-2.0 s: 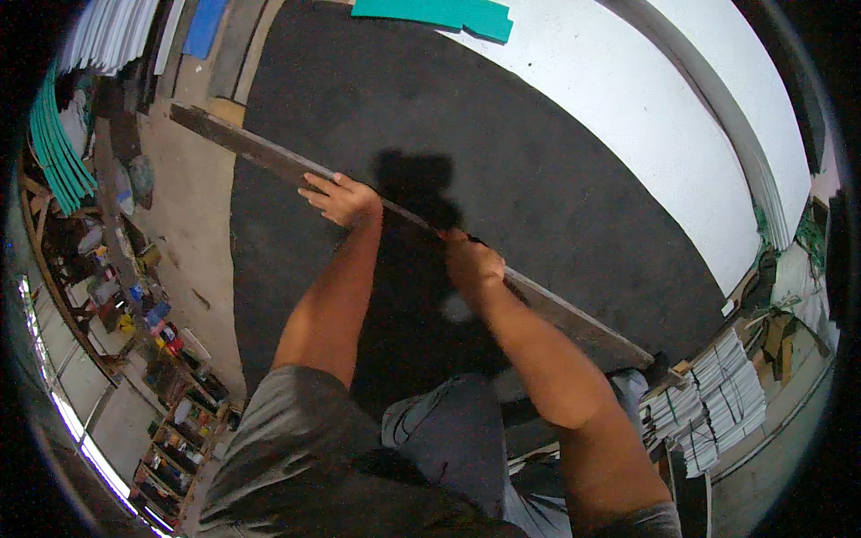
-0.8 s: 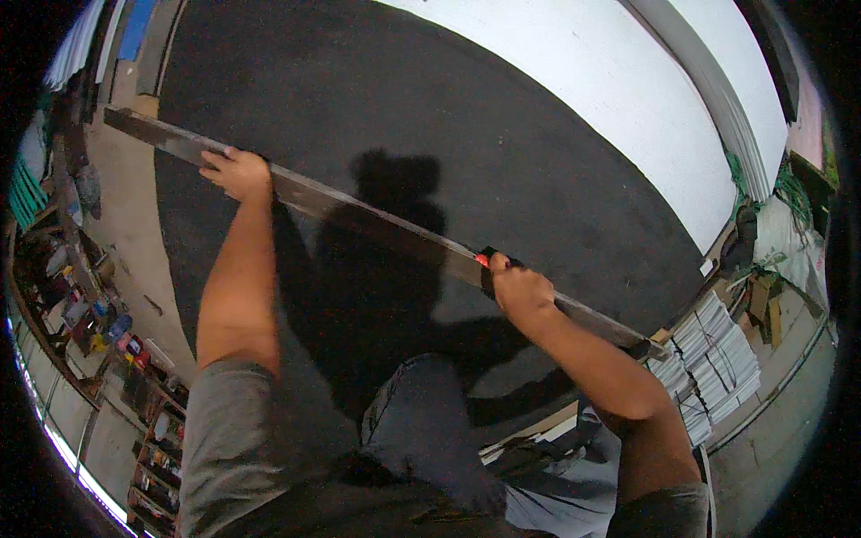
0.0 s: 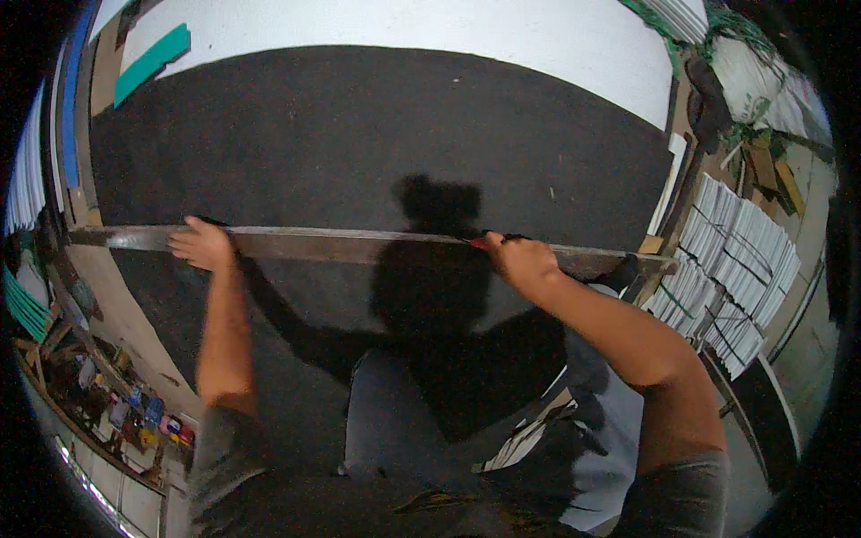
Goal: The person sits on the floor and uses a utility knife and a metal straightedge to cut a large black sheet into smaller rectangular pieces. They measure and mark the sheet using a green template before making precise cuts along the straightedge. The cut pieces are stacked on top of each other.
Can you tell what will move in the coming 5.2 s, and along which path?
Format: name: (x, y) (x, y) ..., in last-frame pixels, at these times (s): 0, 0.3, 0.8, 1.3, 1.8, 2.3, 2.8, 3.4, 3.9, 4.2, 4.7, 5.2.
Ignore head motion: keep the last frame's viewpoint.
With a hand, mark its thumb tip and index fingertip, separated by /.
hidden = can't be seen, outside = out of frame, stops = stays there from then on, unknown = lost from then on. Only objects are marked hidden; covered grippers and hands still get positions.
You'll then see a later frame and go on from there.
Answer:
red utility knife: (480, 243) (468, 237) (464, 244) (561, 255) (615, 261) (639, 265) (625, 221) (363, 190) (396, 197) (400, 203) (404, 183) (413, 219)
long metal straightedge: (373, 247) (394, 244) (416, 252) (440, 260) (445, 269) (450, 265) (399, 245) (259, 235) (200, 235) (209, 235) (184, 240) (202, 290)
left hand: (192, 213)/(175, 233) (268, 217)/(243, 239) (260, 219)/(232, 244) (256, 223)/(231, 245) (240, 226)/(216, 245) (236, 219)/(217, 239) (267, 212)/(235, 235) (163, 204)/(141, 206) (185, 200)/(173, 178) (190, 206)/(175, 185) (187, 197)/(173, 175) (204, 234)/(183, 215)
right hand: (502, 253)/(502, 244) (487, 248)/(490, 242) (478, 252)/(476, 247) (580, 265)/(577, 253) (631, 270)/(627, 259) (652, 272)/(649, 259) (629, 231)/(634, 215) (370, 198)/(377, 185) (398, 207)/(407, 190) (404, 213)/(414, 194) (404, 193)/(411, 183) (410, 229)/(422, 221)

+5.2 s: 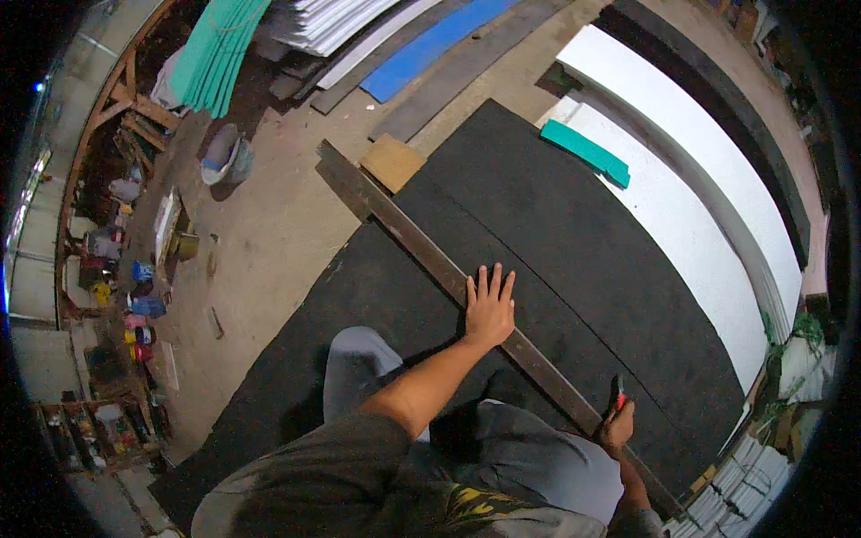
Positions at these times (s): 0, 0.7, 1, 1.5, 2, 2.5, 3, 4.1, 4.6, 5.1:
red utility knife: (620, 399) (496, 204) (468, 200) (432, 179) (430, 180) (452, 191) (453, 201) (458, 205) (486, 231) (544, 257)
long metal straightedge: (509, 342) (435, 283) stops
large black foam sheet: (451, 403) (451, 403) (416, 362) (416, 356) (415, 357) (417, 357) (417, 362) (416, 362) (421, 365) (434, 377)
left hand: (511, 300)/(510, 270) (431, 197)/(412, 179) (412, 176)/(407, 186) (405, 172)/(406, 186) (407, 173)/(406, 187) (405, 172)/(404, 185) (404, 172)/(401, 185) (426, 209)/(424, 190) (424, 206)/(423, 190) (467, 233)/(458, 208)
right hand: (616, 405)/(622, 404) (498, 221)/(498, 206) (473, 212)/(472, 196) (453, 206)/(439, 175) (453, 206)/(436, 177) (478, 221)/(460, 188) (473, 225)/(458, 195) (480, 232)/(465, 201) (506, 257)/(492, 229) (561, 289)/(550, 253)

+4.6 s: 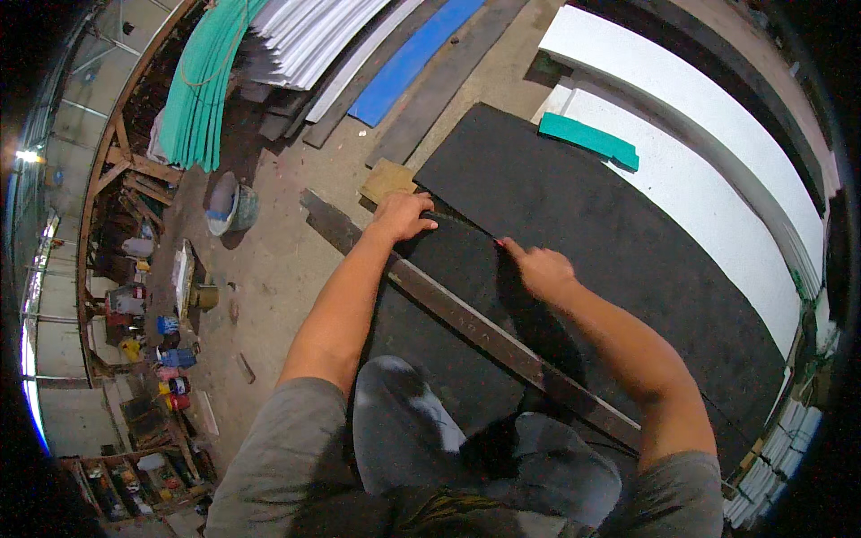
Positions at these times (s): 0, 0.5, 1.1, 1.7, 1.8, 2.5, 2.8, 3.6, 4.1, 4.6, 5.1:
red utility knife: (499, 242) (563, 260) (531, 260) (625, 324) (626, 326) (671, 340) (645, 294) (620, 322) (649, 345) (715, 379) (691, 376)
large black foam sheet: (455, 383) (477, 399) (478, 402) (495, 414) (493, 415) (527, 430) (549, 449) (563, 470) (558, 473) (585, 482) (596, 485)
left hand: (432, 225)/(428, 208) (480, 246)/(468, 221) (490, 267)/(488, 241) (493, 269)/(488, 236) (499, 272)/(487, 236) (575, 327)/(566, 285) (574, 321)/(567, 278) (567, 330)/(573, 291) (568, 331)/(571, 293) (592, 335)/(575, 294) (640, 387)/(640, 348)
right hand: (524, 266)/(505, 238) (586, 290)/(570, 255) (559, 287)/(535, 257) (645, 355)/(628, 323) (644, 353)/(631, 319) (689, 359)/(684, 341) (655, 314)/(655, 296) (636, 344)/(623, 318) (666, 362)/(651, 343) (722, 399)/(720, 376) (700, 393)/(695, 373)

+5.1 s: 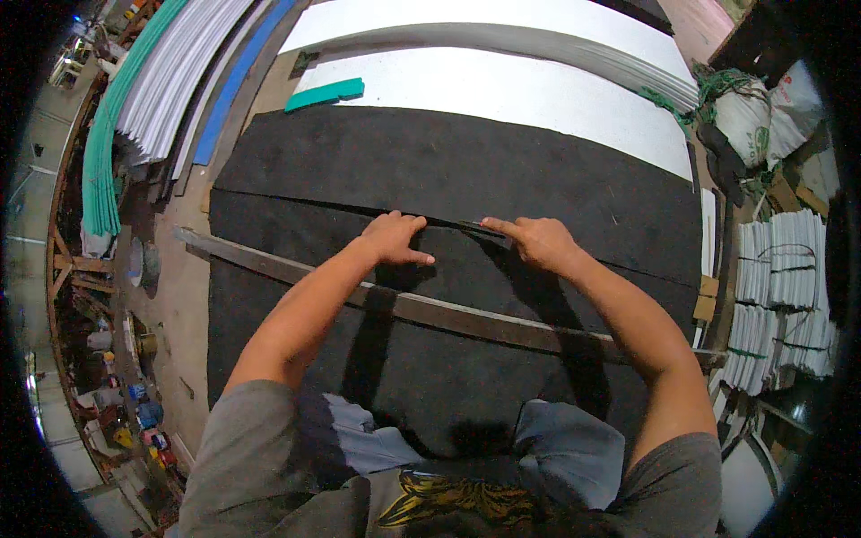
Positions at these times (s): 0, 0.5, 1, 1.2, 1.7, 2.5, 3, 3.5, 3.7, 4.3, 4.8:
red utility knife: (484, 225) (507, 232) (630, 260) (625, 253) (587, 255) (601, 258) (675, 273) (663, 280) (657, 278) (694, 290) (700, 297)
large black foam sheet: (437, 383) (437, 381) (450, 384) (456, 390) (460, 402) (459, 397) (464, 396) (482, 398) (483, 399) (482, 398) (505, 399)
left hand: (431, 261)/(420, 226) (427, 261)/(415, 221) (455, 254)/(432, 225) (535, 275)/(508, 244) (543, 290)/(525, 249) (544, 290)/(527, 246) (564, 279)/(538, 253) (610, 312)/(597, 273) (610, 311)/(598, 271) (620, 304)/(601, 272) (650, 327)/(637, 284)
right hand: (518, 240)/(487, 220) (530, 241)/(504, 232) (653, 281)/(632, 257) (635, 270)/(624, 247) (602, 272)/(583, 254) (618, 272)/(596, 259) (689, 289)/(675, 267) (669, 293)/(660, 276) (667, 292)/(656, 274) (705, 305)/(698, 288) (708, 313)/(701, 295)

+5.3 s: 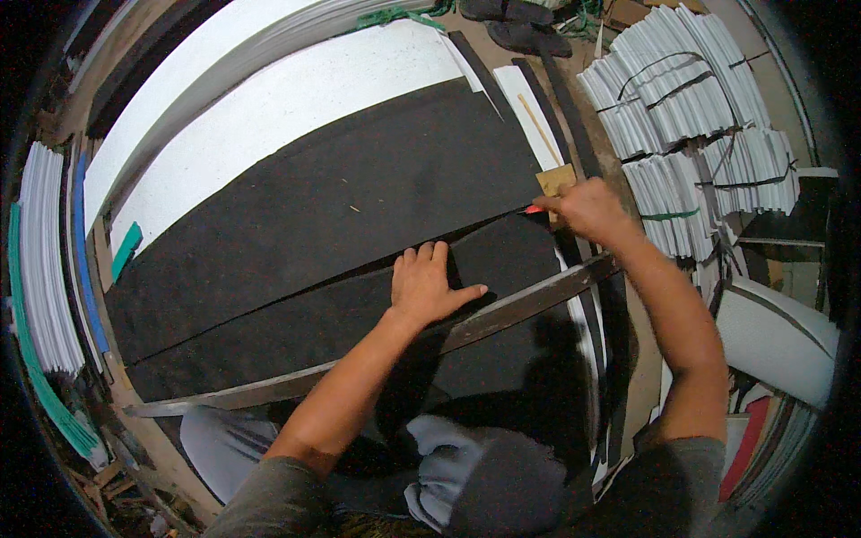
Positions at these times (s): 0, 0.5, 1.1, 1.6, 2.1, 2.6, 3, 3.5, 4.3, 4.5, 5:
red utility knife: (535, 208) (570, 209) (540, 208) (558, 231) (373, 334) (389, 330) stops
large black foam sheet: (424, 397) (438, 397) (434, 395) (359, 417) stops
long black foam strip: (330, 195) (330, 195) (330, 195) (330, 195) (330, 195) (271, 226) (265, 223) (253, 221) (247, 147) (269, 151) (265, 239)
left hand: (479, 289)/(440, 253) (511, 263)/(474, 231) (518, 277)/(479, 226) (477, 271)/(471, 231) (319, 310)/(309, 288) (258, 303)/(242, 288) (254, 299)/(237, 283) (217, 292)/(197, 297) (151, 210)/(141, 201) (161, 223)/(154, 219) (127, 326)/(123, 295)
right hand: (564, 209)/(539, 200) (583, 220)/(574, 200) (557, 215)/(546, 202) (570, 243)/(571, 224) (391, 333)/(379, 313) (355, 262)/(329, 241) (358, 253)/(325, 230) (362, 220)/(329, 207) (321, 79)/(312, 59) (342, 96)/(339, 76) (406, 188)/(349, 138)

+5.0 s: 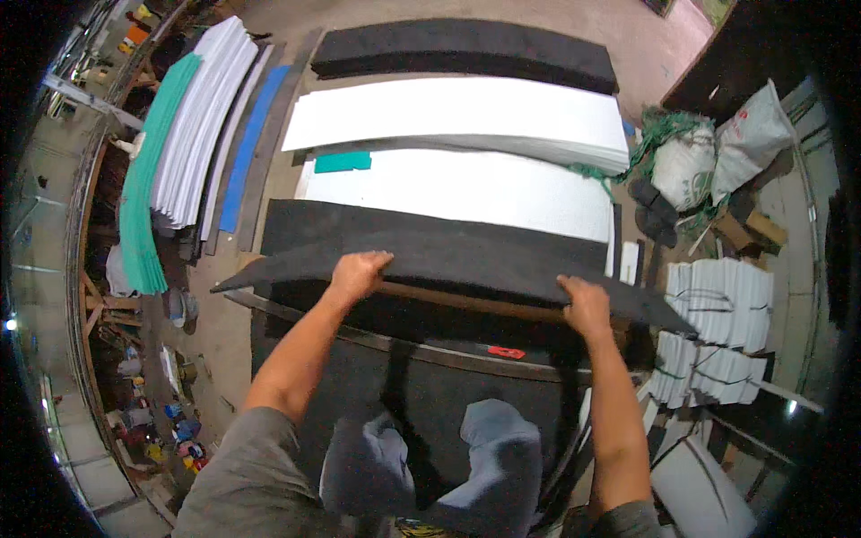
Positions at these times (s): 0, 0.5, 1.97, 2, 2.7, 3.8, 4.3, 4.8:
long black foam strip: (464, 265) (409, 252) (426, 36) (425, 33) (451, 26) (447, 36) (431, 39) (431, 39)
stack of white foam strips: (464, 112) (464, 112) (464, 112) (464, 112) (464, 112) (464, 112) (405, 140) (408, 135)
left hand: (377, 273)/(389, 256) (339, 284)/(357, 255) (353, 71)/(372, 56) (354, 66)/(373, 51) (404, 47)/(419, 29) (419, 64)/(409, 48) (332, 146)/(318, 171) (338, 147)/(336, 156)
right hand: (568, 306)/(562, 277) (594, 322)/(576, 278) (524, 56)/(501, 43) (522, 51)/(500, 38) (503, 39)/(487, 25) (484, 60)/(486, 44) (387, 97)/(392, 86) (386, 96)/(391, 93)

